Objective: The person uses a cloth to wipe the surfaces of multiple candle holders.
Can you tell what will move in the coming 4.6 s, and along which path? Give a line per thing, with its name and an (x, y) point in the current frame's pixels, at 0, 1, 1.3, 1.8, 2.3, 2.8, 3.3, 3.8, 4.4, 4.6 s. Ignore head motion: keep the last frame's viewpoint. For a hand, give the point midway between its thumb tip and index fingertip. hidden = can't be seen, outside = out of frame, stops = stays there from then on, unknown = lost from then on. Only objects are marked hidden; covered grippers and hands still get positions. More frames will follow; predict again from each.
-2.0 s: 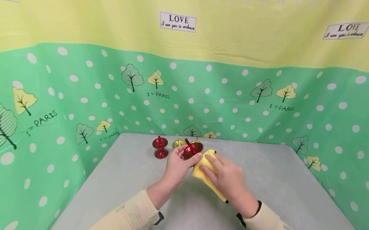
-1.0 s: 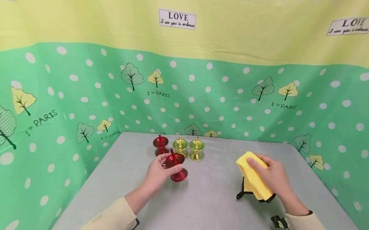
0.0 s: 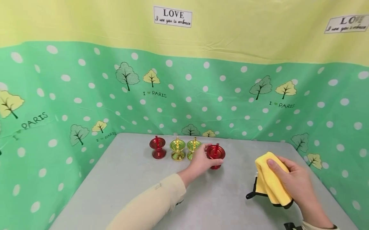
red candle holder: (216, 156) (225, 152) stops
gold candle holder: (193, 148) (193, 148) (193, 148) (192, 149) (196, 150) (197, 148) (198, 155) (190, 175) (194, 186) (195, 184)
yellow cloth with black trim: (272, 180) (266, 181) (264, 182) (259, 182) (258, 183) (258, 183) (257, 182) (218, 170) (209, 169) (209, 171)
left hand: (214, 153) (222, 151) (203, 162) (191, 152) (194, 151) (195, 147) (199, 150) (197, 170) (202, 180) (202, 179)
right hand: (272, 160) (263, 161) (261, 161) (255, 162) (253, 163) (253, 163) (252, 163) (216, 174) (202, 177) (203, 177)

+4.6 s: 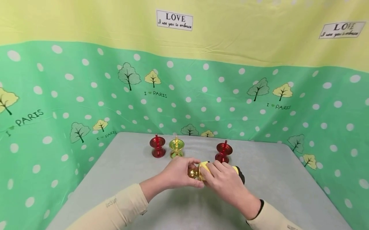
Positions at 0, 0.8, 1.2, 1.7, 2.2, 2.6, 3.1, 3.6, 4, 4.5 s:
gold candle holder: (196, 172) (180, 164) (171, 166) (187, 172) (189, 172) (190, 172) (191, 174) (191, 170) (191, 170) (195, 172)
yellow cloth with black trim: (208, 168) (225, 164) (236, 175) (211, 175) (203, 177) (202, 176) (207, 174) (203, 176) (205, 173) (207, 171)
left hand: (201, 176) (183, 164) (173, 159) (189, 163) (193, 165) (193, 165) (195, 166) (194, 163) stops
right hand: (202, 174) (221, 162) (232, 161) (204, 169) (196, 175) (195, 175) (203, 174) (197, 175) (200, 174) (204, 171)

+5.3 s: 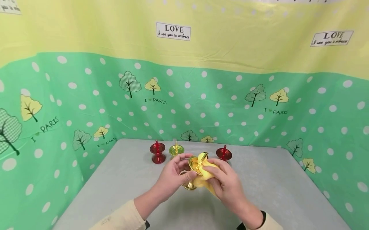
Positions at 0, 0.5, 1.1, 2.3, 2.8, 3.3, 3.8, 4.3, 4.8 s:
gold candle holder: (194, 172) (194, 179) (193, 175) (193, 178) (194, 173) (194, 175) (194, 172) (192, 177) (194, 174)

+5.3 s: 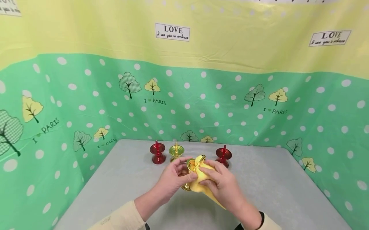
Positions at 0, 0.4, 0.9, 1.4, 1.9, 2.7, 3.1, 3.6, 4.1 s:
gold candle holder: (191, 172) (202, 166) (203, 162) (199, 154) (198, 153) (201, 153) (201, 153) (203, 151) (202, 150)
yellow cloth with black trim: (203, 178) (217, 175) (219, 173) (211, 162) (211, 168) (212, 169) (215, 172) (216, 169) (213, 166)
left hand: (193, 167) (198, 167) (201, 169) (196, 161) (195, 160) (198, 160) (197, 159) (201, 158) (200, 158)
right hand: (197, 176) (210, 164) (212, 160) (207, 160) (204, 160) (207, 158) (211, 156) stops

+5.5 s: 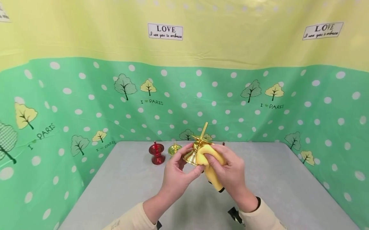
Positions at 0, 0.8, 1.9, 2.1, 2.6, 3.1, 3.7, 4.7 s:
left hand: (196, 155) (196, 155) (194, 158) (192, 157) (192, 156) (195, 157) (190, 151) (188, 150)
right hand: (206, 153) (202, 153) (201, 154) (202, 153) (202, 152) (202, 153) (206, 151) (202, 166)

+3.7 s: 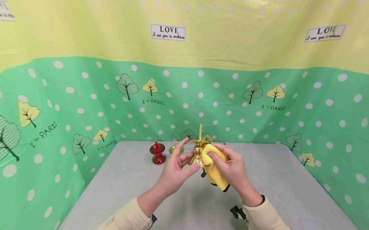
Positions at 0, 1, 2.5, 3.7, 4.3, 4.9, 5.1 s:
yellow cloth with black trim: (214, 166) (210, 164) (209, 168) (207, 159) (206, 168) (205, 159) (202, 161)
right hand: (208, 152) (204, 167) (203, 161) (202, 164) (198, 166) (199, 163) (196, 167)

